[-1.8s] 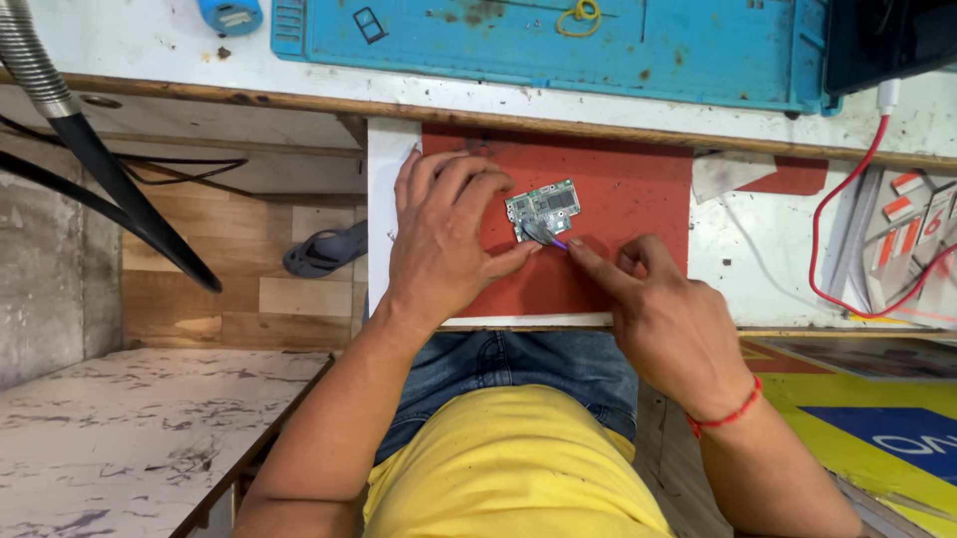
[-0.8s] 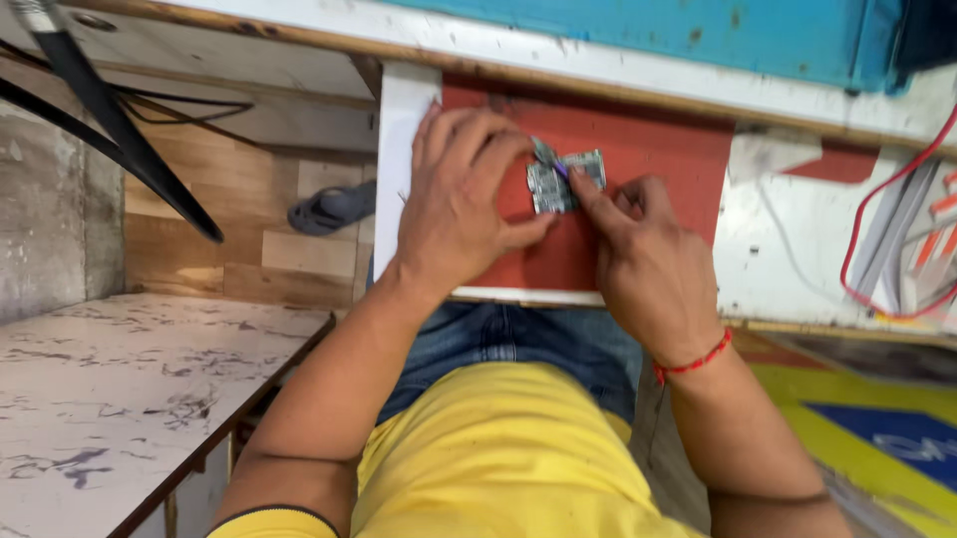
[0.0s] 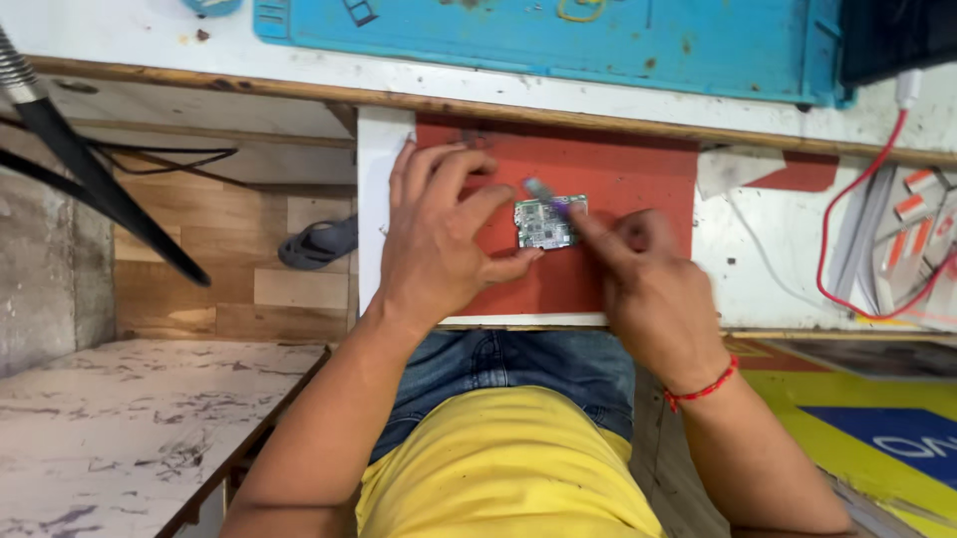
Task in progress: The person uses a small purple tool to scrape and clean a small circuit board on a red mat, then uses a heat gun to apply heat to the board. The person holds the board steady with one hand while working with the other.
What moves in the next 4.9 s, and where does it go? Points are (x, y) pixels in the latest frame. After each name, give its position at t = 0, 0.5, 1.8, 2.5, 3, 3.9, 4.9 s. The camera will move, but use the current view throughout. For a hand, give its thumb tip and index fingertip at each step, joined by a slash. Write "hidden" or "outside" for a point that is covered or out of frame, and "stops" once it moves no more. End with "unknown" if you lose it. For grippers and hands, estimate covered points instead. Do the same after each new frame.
small green circuit board: (549, 223) (538, 219) (528, 203) stops
purple and teal toothbrush: (562, 208) (587, 211) (577, 193) (571, 205) (569, 200) (544, 211) (581, 189)
left hand: (531, 255)/(512, 190) (523, 255)/(499, 197) (517, 239)/(491, 189) (521, 240)/(494, 188) (519, 238)/(493, 189) (522, 239)/(496, 189) (526, 244)/(492, 194)
right hand: (620, 258)/(573, 204) (634, 275)/(603, 220) (611, 248)/(584, 203) (619, 260)/(583, 210) (616, 255)/(580, 209) (596, 268)/(560, 221) (621, 250)/(589, 199)

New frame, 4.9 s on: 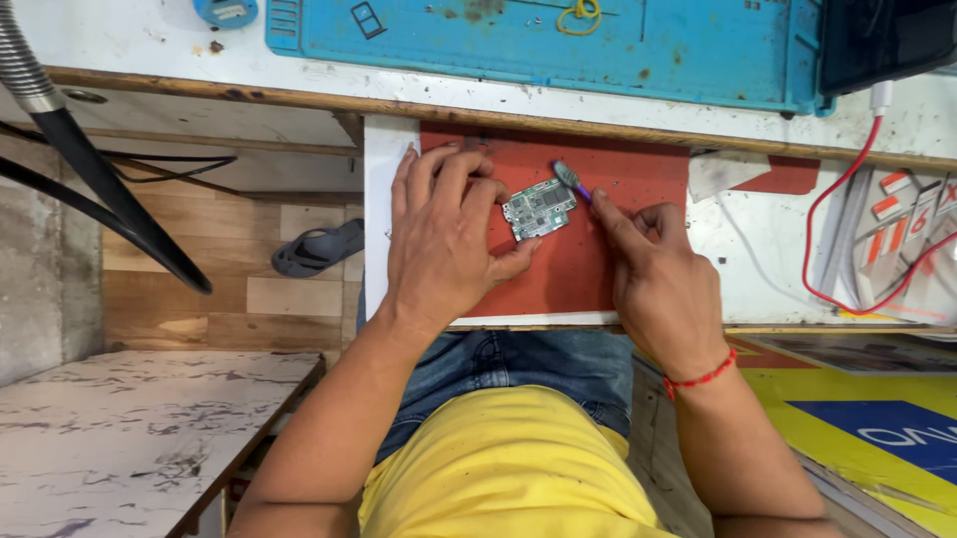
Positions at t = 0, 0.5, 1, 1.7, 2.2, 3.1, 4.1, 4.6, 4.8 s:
purple and teal toothbrush: (585, 194) (580, 193) (586, 204) (581, 228) (578, 211) (552, 218) (552, 227) (568, 219) (551, 235)
right hand: (623, 253)/(593, 204) (614, 244)/(589, 200) (621, 262)/(596, 211) (617, 262)/(586, 209) (626, 270)/(593, 217) (609, 267)/(561, 218) (609, 277)/(568, 229) (620, 278)/(581, 220) (607, 283)/(567, 233)

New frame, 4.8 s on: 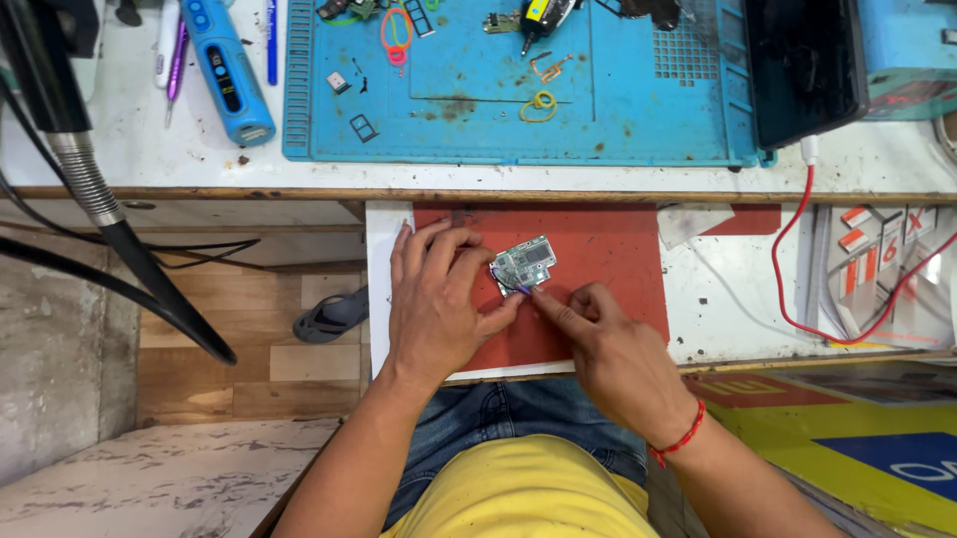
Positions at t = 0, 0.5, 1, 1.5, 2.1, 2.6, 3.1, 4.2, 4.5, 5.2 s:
purple and teal toothbrush: (526, 290) (521, 284) (545, 265) (552, 257) (524, 291) (525, 291) (529, 296) (540, 259) (525, 276) (514, 285)
right hand: (582, 330)/(540, 287) (575, 326)/(533, 283) (589, 314)/(554, 270) (592, 305)/(561, 262) (579, 330)/(538, 288) (577, 330)/(538, 289) (580, 335)/(539, 291) (584, 310)/(550, 262) (577, 315)/(534, 272) (571, 323)/(526, 285)

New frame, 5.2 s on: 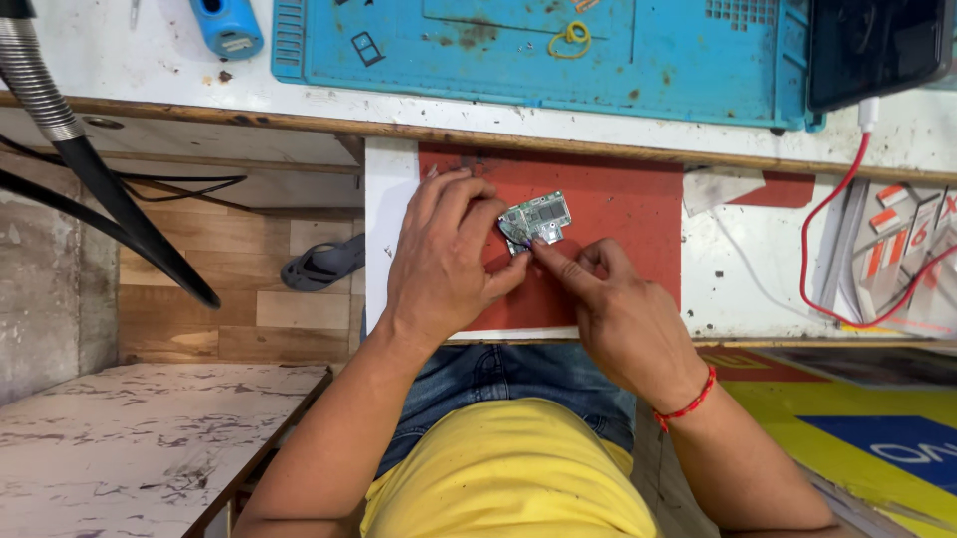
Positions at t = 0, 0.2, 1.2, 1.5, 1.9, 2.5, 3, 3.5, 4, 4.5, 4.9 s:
purple and teal toothbrush: (529, 244) (551, 232) (533, 244) (537, 244) (558, 215) (533, 246) (535, 247) (540, 246) (552, 235) (568, 234) (579, 226)
right hand: (588, 289)/(543, 244) (603, 276)/(562, 228) (592, 288)/(546, 244) (598, 294)/(555, 246) (602, 268)/(573, 222) (589, 288)/(546, 245) (589, 286)/(547, 244) (597, 288)/(551, 242) (606, 278)/(567, 232) (612, 282)/(571, 225) (621, 272)/(582, 217)

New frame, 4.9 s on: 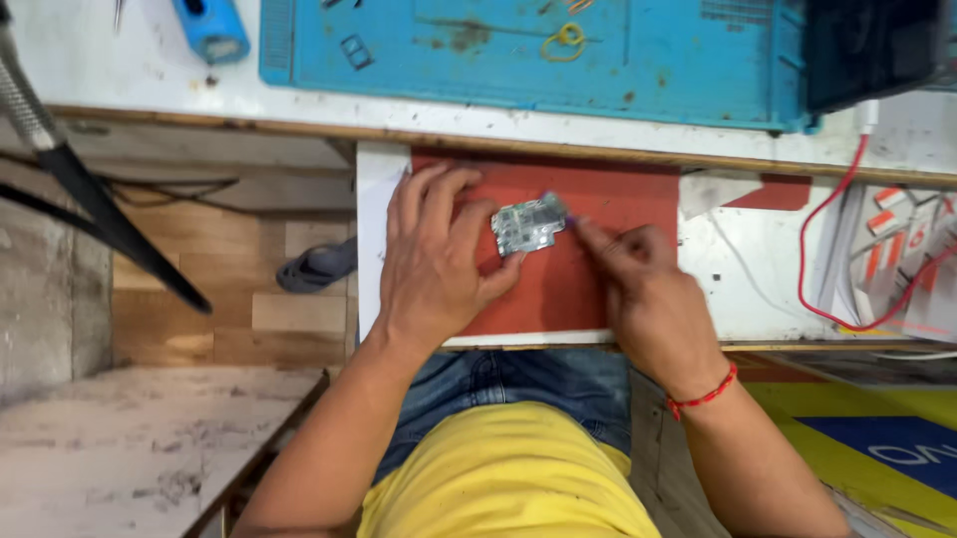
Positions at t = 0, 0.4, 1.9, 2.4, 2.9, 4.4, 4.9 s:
purple and teal toothbrush: (570, 221) (529, 242) (539, 223) (542, 226) (528, 255) (527, 247) (536, 239)
left hand: (515, 252)/(492, 199) (517, 252)/(492, 202) (421, 270)/(352, 209) (547, 259)/(511, 176) (511, 264)/(489, 210) stops
right hand: (615, 267)/(573, 211) (591, 285)/(546, 243) (581, 264)/(558, 224) (601, 276)/(561, 232) (579, 292)/(537, 248) (588, 288)/(542, 241) (596, 285)/(551, 238)

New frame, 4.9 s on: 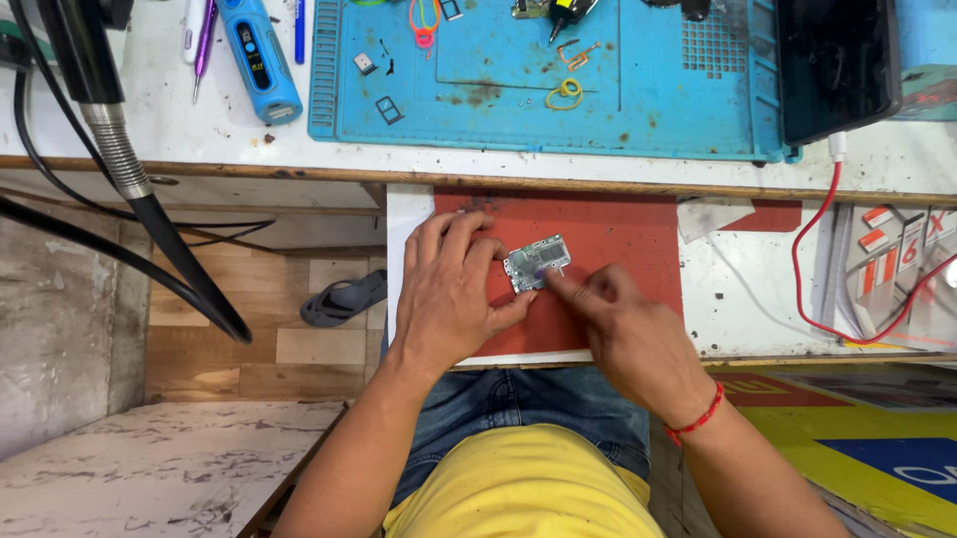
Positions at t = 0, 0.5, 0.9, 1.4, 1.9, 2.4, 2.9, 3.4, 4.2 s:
purple and teal toothbrush: (543, 273) (538, 276) (564, 249) (613, 246) (690, 263) (705, 285) stops
black heat gun with hose: (82, 45) (82, 45) (82, 45) (82, 45) (44, 69) (553, 298) (387, 308) (401, 323) (391, 336)
left hand: (525, 296)/(497, 252) (525, 296)/(495, 253) (522, 297)/(493, 256) (517, 288)/(486, 243) (82, 35)/(55, 32) (506, 378)/(496, 354) (428, 281)/(444, 249) (448, 307)/(452, 274) (436, 306)/(428, 273)
right hand: (596, 317)/(555, 274) (584, 316)/(546, 275) (606, 295)/(573, 249) (645, 279)/(628, 238) (693, 278)/(711, 251) (596, 297)/(600, 259) (561, 294)/(570, 223) (566, 273)/(527, 238) (562, 280)/(531, 244)

